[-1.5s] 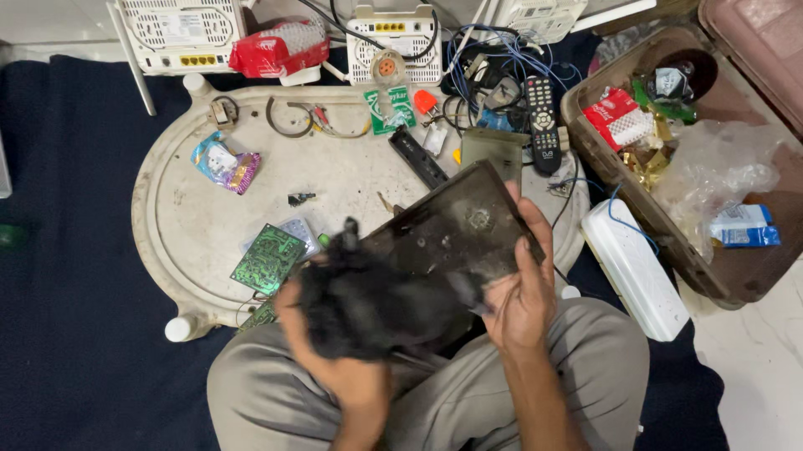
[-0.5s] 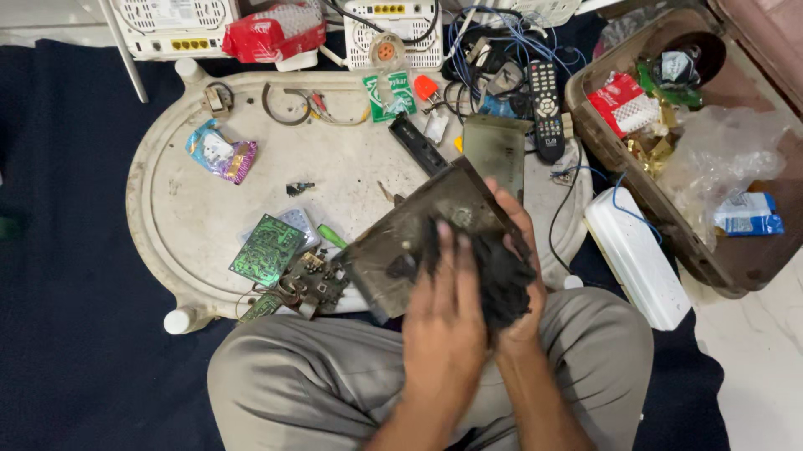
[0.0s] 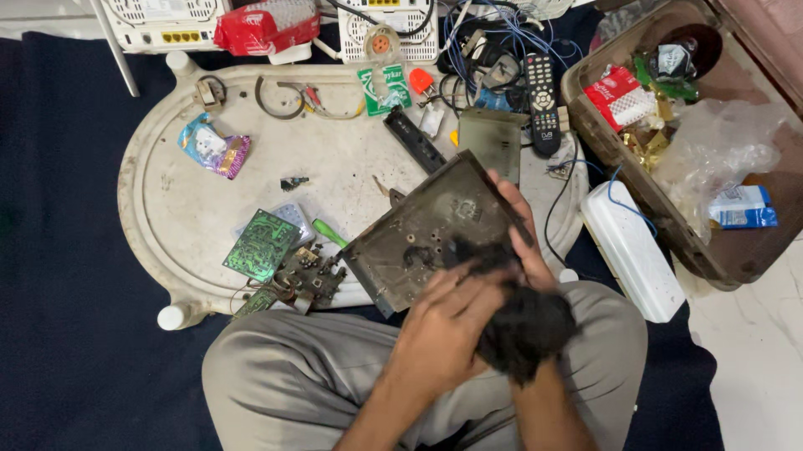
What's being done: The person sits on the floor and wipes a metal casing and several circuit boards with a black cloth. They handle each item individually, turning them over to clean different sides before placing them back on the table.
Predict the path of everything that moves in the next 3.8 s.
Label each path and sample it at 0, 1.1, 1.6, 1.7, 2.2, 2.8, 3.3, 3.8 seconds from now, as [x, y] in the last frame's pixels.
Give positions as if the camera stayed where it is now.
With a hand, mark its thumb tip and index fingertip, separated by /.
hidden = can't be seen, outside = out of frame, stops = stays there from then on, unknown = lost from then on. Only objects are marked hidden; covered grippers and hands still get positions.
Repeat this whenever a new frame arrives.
black cloth: [517, 313] [447, 287] [442, 218] [438, 217] [411, 282] [457, 304] [449, 318] [459, 331]
dark metal casing tray: [429, 236] [431, 229] [417, 239] [425, 233] [475, 235] [498, 264] [488, 270] [487, 276]
left hand: [492, 322]/[495, 285] [429, 297]/[412, 244] [439, 243]/[431, 203] [438, 243]/[425, 206] [378, 276]/[362, 262] [446, 311]/[455, 259] [447, 333]/[434, 281] [426, 349]/[443, 307]
right hand: [507, 230]/[493, 188] [510, 230]/[489, 179] [485, 240]/[471, 195] [483, 239]/[466, 197] [542, 235]/[531, 198] [540, 230]/[530, 220] stops

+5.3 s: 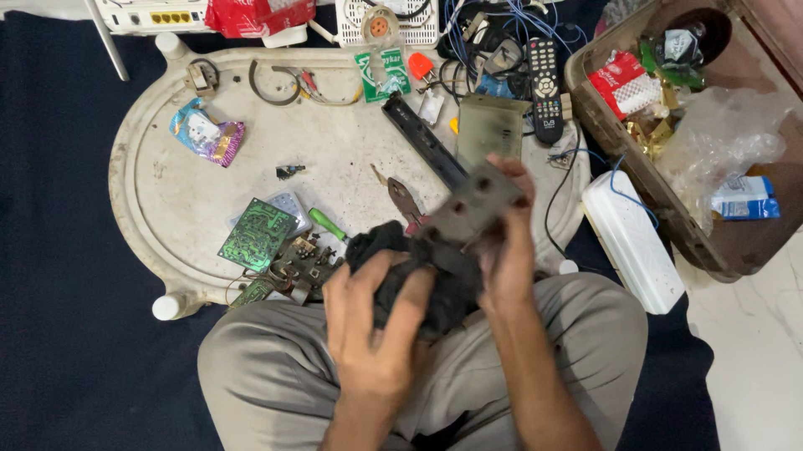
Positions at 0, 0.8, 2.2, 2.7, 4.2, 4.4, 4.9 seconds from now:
black cloth: [420, 276] [430, 254] [460, 285] [470, 275] [447, 248] [403, 259] [395, 276]
dark metal casing tray: [458, 225] [460, 213] [472, 214] [494, 213] [493, 204] [459, 197] [439, 204]
left hand: [423, 308]/[428, 269] [438, 287]/[444, 267] [480, 310]/[473, 272] [452, 299]/[454, 266] [443, 271]/[431, 213] [404, 260]/[385, 231] [385, 261]/[379, 249]
right hand: [517, 202]/[516, 167] [497, 213]/[484, 209] [540, 202]/[530, 197] [578, 197]/[568, 203] [543, 203]/[533, 199] [571, 216]/[561, 191] [540, 232]/[550, 198]

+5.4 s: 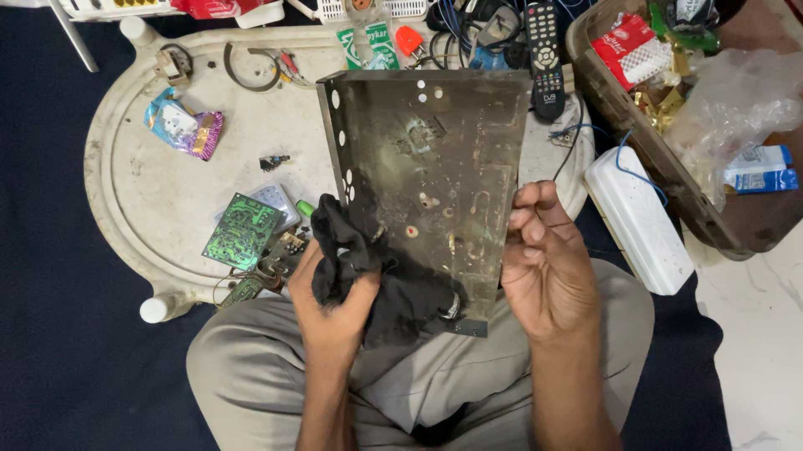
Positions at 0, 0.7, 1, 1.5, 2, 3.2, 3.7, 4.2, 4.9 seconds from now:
black cloth: [383, 278] [389, 277] [395, 287] [461, 223] [513, 296] [490, 263] [373, 264] [481, 306] [420, 302]
dark metal casing tray: [427, 194] [457, 192] [475, 204] [431, 210] [463, 201] [461, 190] [477, 191] [459, 180] [450, 178]
left hand: [374, 268]/[366, 251] [387, 282]/[362, 254] [391, 288]/[361, 236] [419, 253]/[407, 172] [469, 329]/[506, 256] [455, 309]/[447, 228] [371, 291]/[351, 256] [466, 327]/[460, 275] [425, 306]/[388, 259]
right hand: [537, 231]/[544, 192] [531, 211]/[545, 182] [541, 208]/[549, 188] [489, 234]/[494, 209] [525, 202]/[522, 191] [516, 195]/[507, 185] [539, 194]/[533, 184] [522, 184]/[507, 172] [510, 189]/[497, 177]

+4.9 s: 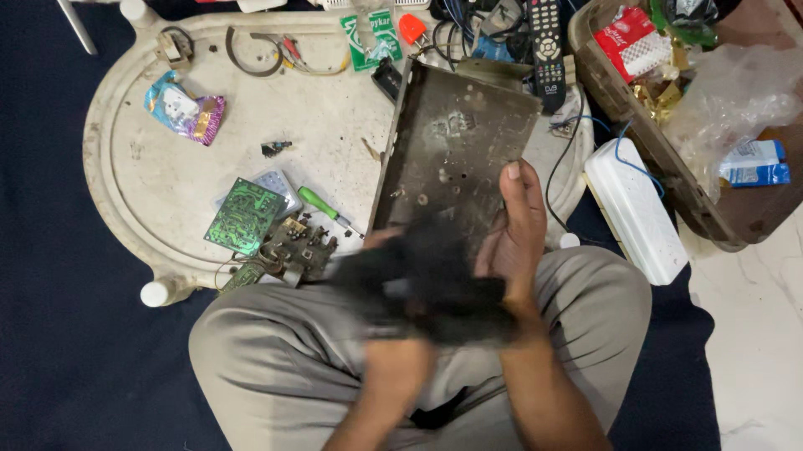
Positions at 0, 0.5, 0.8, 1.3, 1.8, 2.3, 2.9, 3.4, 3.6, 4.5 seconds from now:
black cloth: [424, 286] [464, 321] [460, 306] [433, 278] [291, 253] [215, 261] [241, 284] [223, 246] [306, 222] [551, 183]
dark metal casing tray: [454, 163] [464, 171] [456, 168] [428, 176] [474, 159] [488, 156] [490, 150] [477, 153] [440, 171] [369, 212]
left hand: [428, 289]/[392, 243] [438, 303]/[434, 269] [448, 293]/[422, 238] [418, 269]/[412, 225] [275, 269]/[294, 230] [215, 265]/[238, 240] [278, 256]/[278, 232] [244, 256]/[254, 227] [358, 285]/[350, 253] [584, 234]/[557, 197]
right hand: [515, 174]/[502, 162] [528, 175]/[513, 157] [522, 180]/[513, 160] [494, 202]/[490, 190] [541, 169]/[522, 144] [558, 167]/[532, 145] [565, 162]/[536, 140] [544, 158]/[520, 138] [492, 158]/[473, 147] [422, 174]/[413, 170]

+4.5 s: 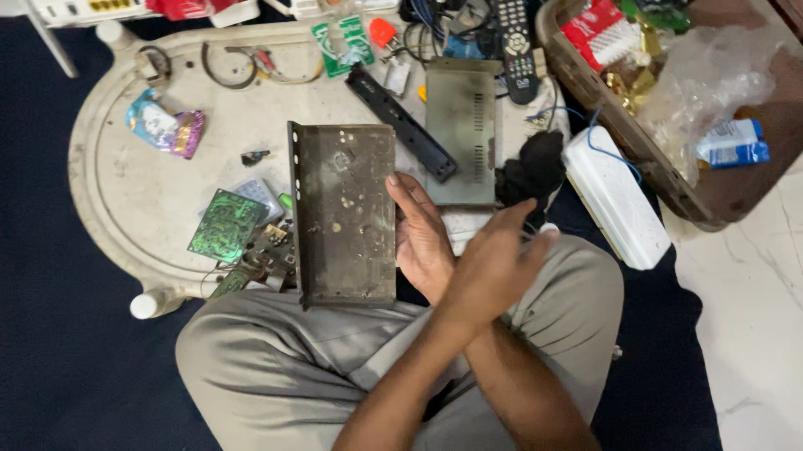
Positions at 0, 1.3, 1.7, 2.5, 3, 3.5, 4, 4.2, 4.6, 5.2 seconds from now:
dark metal casing tray: [344, 215] [317, 170] [319, 163] [349, 158] [346, 171] [355, 165] [341, 160] stops
square green circuit board: [226, 225] [226, 225] [226, 225] [226, 225] [230, 216] [238, 207] [287, 198] [320, 201] [356, 200] [363, 200]
brown circuit board with components: [270, 257] [270, 257] [270, 257] [270, 257] [270, 257] [250, 251] [275, 250] [307, 255] [337, 243] [347, 242]
left hand: [552, 227]/[526, 193] [279, 216]/[282, 199] [285, 212]/[295, 188] [232, 222]/[208, 207] [209, 240]/[166, 239] [212, 231]/[201, 221] [243, 234]/[238, 218] [267, 236]/[261, 220] [305, 240]/[297, 222] [312, 237]/[308, 220]
right hand: [393, 176]/[386, 172] [363, 210]/[360, 189] [384, 201]/[376, 180] [401, 192]/[400, 180] [383, 194]/[382, 191] [401, 198]/[433, 177] [346, 234]/[341, 207] [362, 231]/[358, 211] [393, 210]/[384, 192] [417, 187]/[413, 178]

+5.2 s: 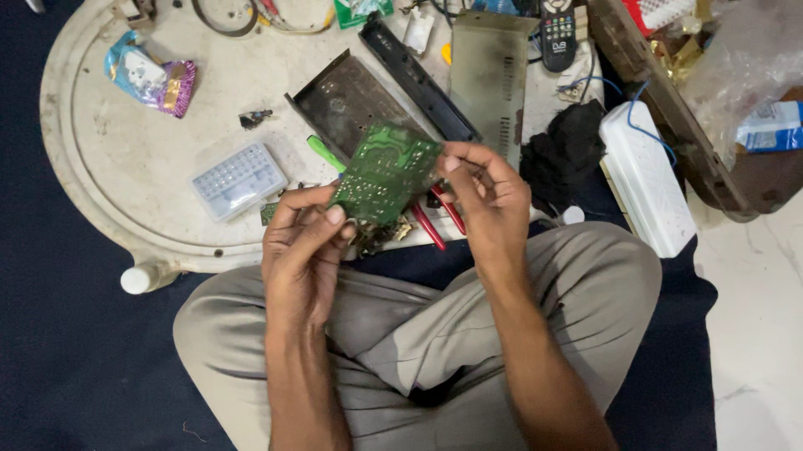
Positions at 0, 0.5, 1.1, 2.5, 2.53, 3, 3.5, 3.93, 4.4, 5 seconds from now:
black cloth: [561, 153] [582, 143] [534, 152] [428, 231] [426, 231] [434, 404] [373, 259] [381, 233] [279, 242] [325, 238]
square green circuit board: [386, 173] [381, 183] [406, 182] [361, 171] [359, 170] [362, 176] [372, 180] [401, 184] [380, 194] [376, 186]
brown circuit board with components: [380, 232] [447, 254] [399, 263] hidden hidden [331, 260] [338, 258] [343, 256] [348, 255] hidden
left hand: [331, 216]/[327, 196] [334, 211]/[331, 194] [354, 211]/[358, 187] [320, 199]/[318, 192] [320, 199]/[318, 192] [319, 200]/[319, 189] [317, 210]/[322, 195] [359, 250]/[328, 170] [310, 240]/[272, 218] [341, 227]/[316, 202]
right hand: [451, 161]/[446, 149] [522, 164]/[537, 157] [530, 188]/[565, 160] [472, 209]/[458, 182] [462, 215]/[448, 187] [455, 393]/[380, 372] [393, 255]/[406, 194] [394, 213]/[400, 167] [418, 189]/[397, 165] [413, 183]/[389, 177]

